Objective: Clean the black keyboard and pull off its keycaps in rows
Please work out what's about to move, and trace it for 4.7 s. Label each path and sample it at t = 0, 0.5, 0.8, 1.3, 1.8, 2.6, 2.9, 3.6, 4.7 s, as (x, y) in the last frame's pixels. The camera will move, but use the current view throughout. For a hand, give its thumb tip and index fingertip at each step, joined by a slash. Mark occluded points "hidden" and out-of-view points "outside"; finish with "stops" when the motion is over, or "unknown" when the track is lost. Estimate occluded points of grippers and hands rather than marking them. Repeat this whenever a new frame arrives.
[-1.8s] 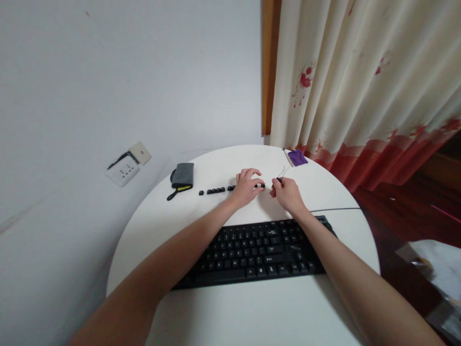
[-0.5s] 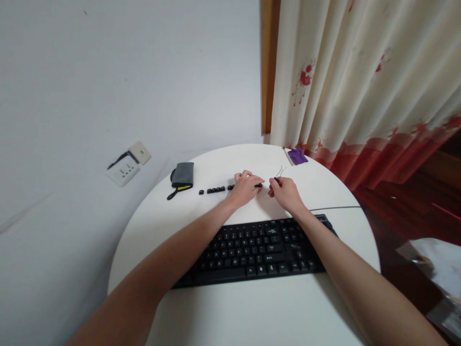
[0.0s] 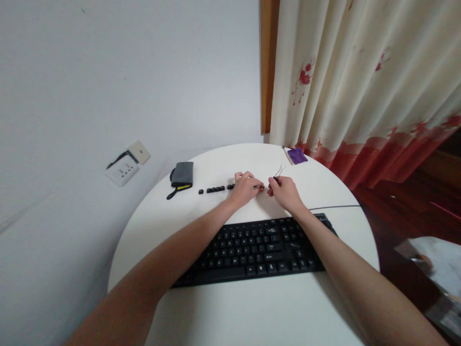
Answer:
wire keycap puller with black handle: (276, 179) (275, 179) (276, 178) (277, 179) (277, 179) (276, 179) (277, 178) (277, 177) (273, 189)
left hand: (262, 187)/(264, 189) (261, 187)/(262, 186) (263, 189)/(269, 173) (261, 187)/(265, 172) (259, 186)/(263, 171) (260, 185)/(263, 169) (240, 169)/(248, 163) (259, 186)/(262, 173) (250, 169)/(256, 167)
right hand: (269, 179)/(269, 189) (270, 179)/(269, 189) (270, 178)/(269, 189) (270, 178)/(269, 188) (270, 179)/(269, 189) (269, 179)/(269, 189) (271, 177)/(270, 187) (270, 177)/(270, 186) (266, 194)/(269, 201)

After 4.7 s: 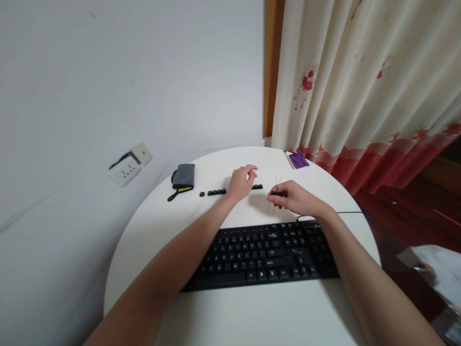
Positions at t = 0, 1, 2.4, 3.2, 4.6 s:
wire keycap puller with black handle: (275, 193) (271, 199) (287, 180) stops
black keycap: hidden (275, 224) (276, 193) (278, 191) (266, 186)
left hand: (252, 172)/(258, 170) (264, 183)/(271, 184) (276, 196)/(282, 193) (279, 196)/(282, 193) (266, 189)/(267, 188)
right hand: (269, 198)/(271, 205) (264, 202)/(273, 216) (281, 178)/(280, 187) stops

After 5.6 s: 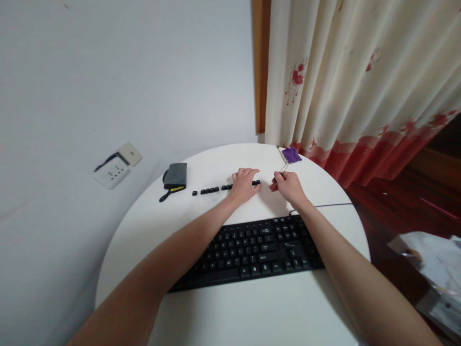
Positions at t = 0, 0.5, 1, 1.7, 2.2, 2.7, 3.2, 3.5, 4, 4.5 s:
wire keycap puller with black handle: (279, 176) (279, 176) (279, 176) (276, 186) (275, 209) (272, 185) (267, 168) (266, 167) (264, 167) (261, 164)
black keycap: hidden hidden hidden hidden hidden (270, 206) (265, 191) (262, 183) (262, 183) (264, 179)
left hand: (258, 185)/(260, 172) (258, 185)/(262, 173) (258, 185)/(261, 174) (262, 185)/(268, 187) (265, 193)/(274, 196) (263, 198)/(273, 198) (266, 180)/(266, 182) (266, 178)/(266, 180) (266, 179)/(265, 178) (267, 175)/(265, 177)
right hand: (275, 173)/(273, 183) (274, 173)/(272, 183) (274, 173)/(272, 183) (270, 190)/(275, 198) (273, 219)/(281, 223) (266, 189)/(271, 199) (265, 177)/(264, 182) (263, 185)/(260, 185) (262, 186)/(262, 185) (262, 183)/(261, 175)

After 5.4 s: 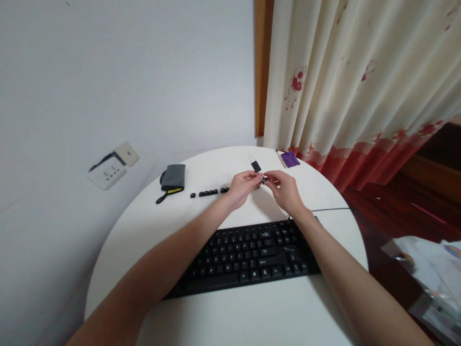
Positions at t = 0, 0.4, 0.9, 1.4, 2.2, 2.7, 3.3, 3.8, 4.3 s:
wire keycap puller with black handle: (256, 166) (258, 167) (251, 164) (234, 156) (236, 156) (236, 156) (237, 157) (244, 160) (275, 190)
black keycap: (264, 180) (263, 182) (264, 178) (269, 189) (263, 184) stops
left hand: (264, 177)/(260, 178) (264, 176)/(263, 178) (257, 171)/(254, 174) (238, 162)/(238, 166) (238, 163)/(240, 166) (238, 164)/(240, 166) (239, 165)/(240, 167) (247, 168)/(247, 171) (269, 193)/(268, 198)
right hand: (266, 182)/(262, 176) (265, 185)/(260, 182) (266, 182)/(265, 177) (272, 191)/(269, 189) (264, 187)/(261, 185) (267, 187)/(263, 184) (267, 187)/(263, 184) (269, 176)/(269, 172) (274, 195)/(280, 200)

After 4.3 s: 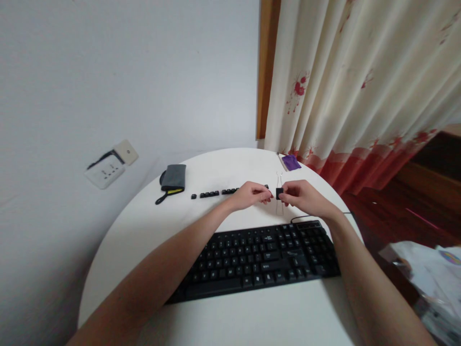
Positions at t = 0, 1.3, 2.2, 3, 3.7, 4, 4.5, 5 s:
wire keycap puller with black handle: (279, 193) (277, 186) (278, 180) (282, 181) (285, 189) (285, 190) (286, 181) (280, 182)
black keycap: hidden (272, 204) (274, 193) (273, 193) (269, 188) (270, 188) (280, 185) (273, 187)
left hand: (273, 196)/(272, 201) (274, 205)/(275, 199) (275, 201)/(276, 182) (273, 199)/(277, 194) (273, 195)/(268, 186) (273, 193)/(266, 189) (253, 168)/(255, 182) (253, 168)/(254, 183)
right hand: (278, 198)/(284, 203) (273, 189)/(279, 194) (276, 184)/(278, 188) (276, 184)/(280, 186) (271, 189)/(270, 188) (268, 194)/(269, 190) (282, 188)/(280, 186) (275, 190)/(273, 186)

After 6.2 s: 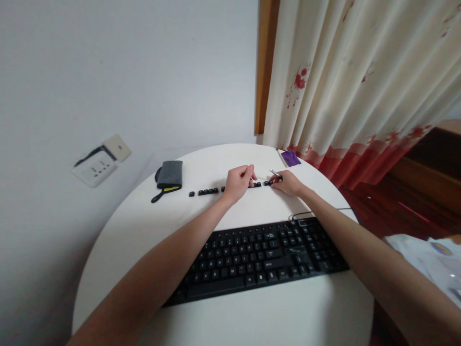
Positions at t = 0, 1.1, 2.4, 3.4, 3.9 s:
wire keycap puller with black handle: (277, 179) (277, 179) (310, 206) (298, 187) (283, 173)
black keycap: hidden hidden hidden (289, 209) (269, 185)
left hand: (254, 165)/(256, 180) (255, 166)/(256, 181) (251, 164)/(253, 179) (261, 172)/(262, 183) (270, 192)/(271, 186)
right hand: (272, 186)/(271, 182) (272, 186)/(271, 183) (300, 212)/(300, 215) (287, 184)/(289, 197) (274, 171)/(273, 181)

